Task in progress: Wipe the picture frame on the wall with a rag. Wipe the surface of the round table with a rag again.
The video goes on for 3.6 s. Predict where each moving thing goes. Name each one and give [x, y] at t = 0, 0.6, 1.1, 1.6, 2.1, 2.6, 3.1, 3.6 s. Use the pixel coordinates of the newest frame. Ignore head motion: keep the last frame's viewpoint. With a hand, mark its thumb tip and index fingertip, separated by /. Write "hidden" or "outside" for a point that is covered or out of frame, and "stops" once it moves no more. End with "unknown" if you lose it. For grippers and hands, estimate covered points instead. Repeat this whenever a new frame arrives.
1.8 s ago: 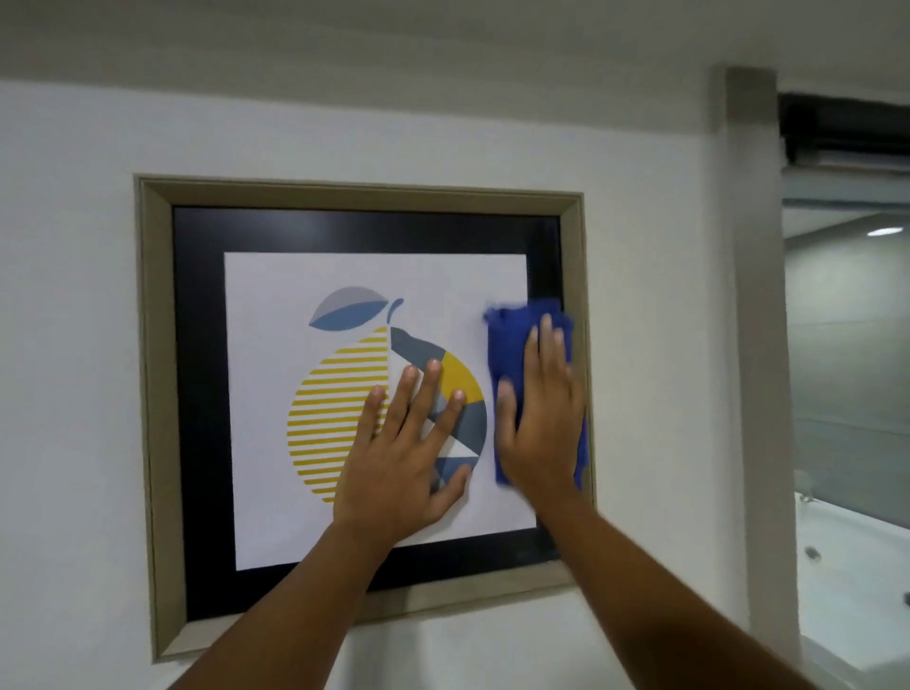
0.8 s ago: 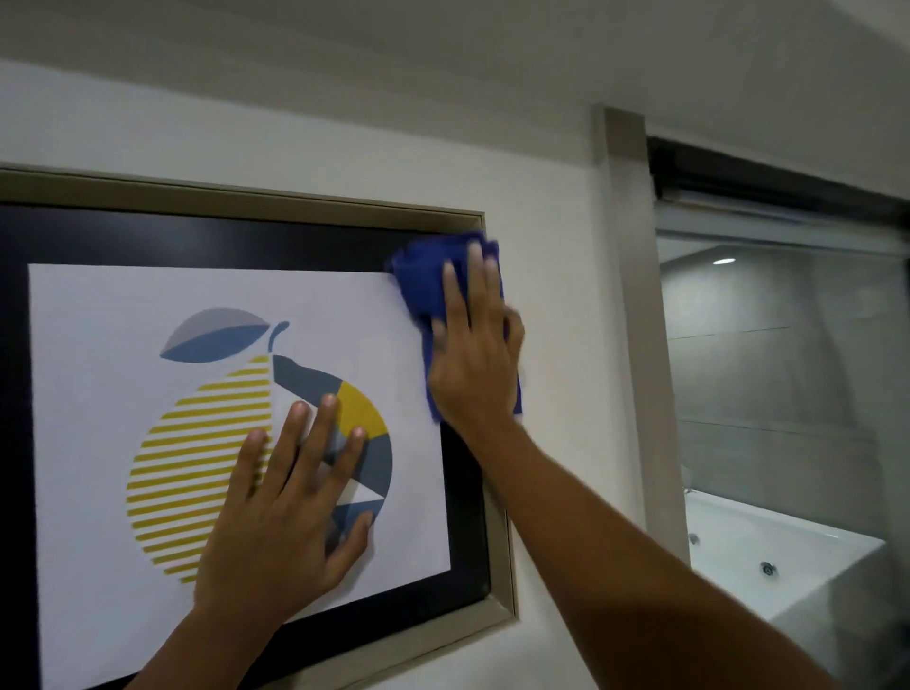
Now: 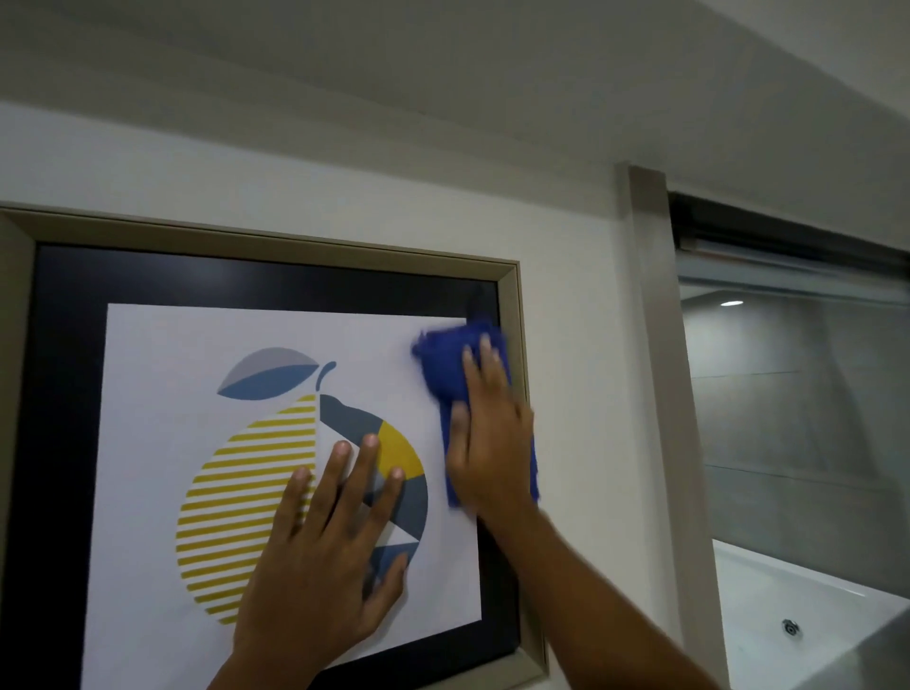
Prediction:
blue rag: [479, 410] [482, 487] [484, 527] [477, 578] [476, 355] [527, 624] outside hidden
left hand: [399, 557]/[385, 471] [401, 558]/[386, 471] [398, 550]/[388, 465] [399, 551]/[384, 466] [401, 548]/[390, 469] [494, 630]/[473, 525] outside unknown
right hand: [454, 406]/[473, 346] [453, 484]/[480, 429] [461, 536]/[489, 477] [451, 592]/[487, 533] [460, 365]/[483, 322] [539, 661]/[524, 599] outside unknown

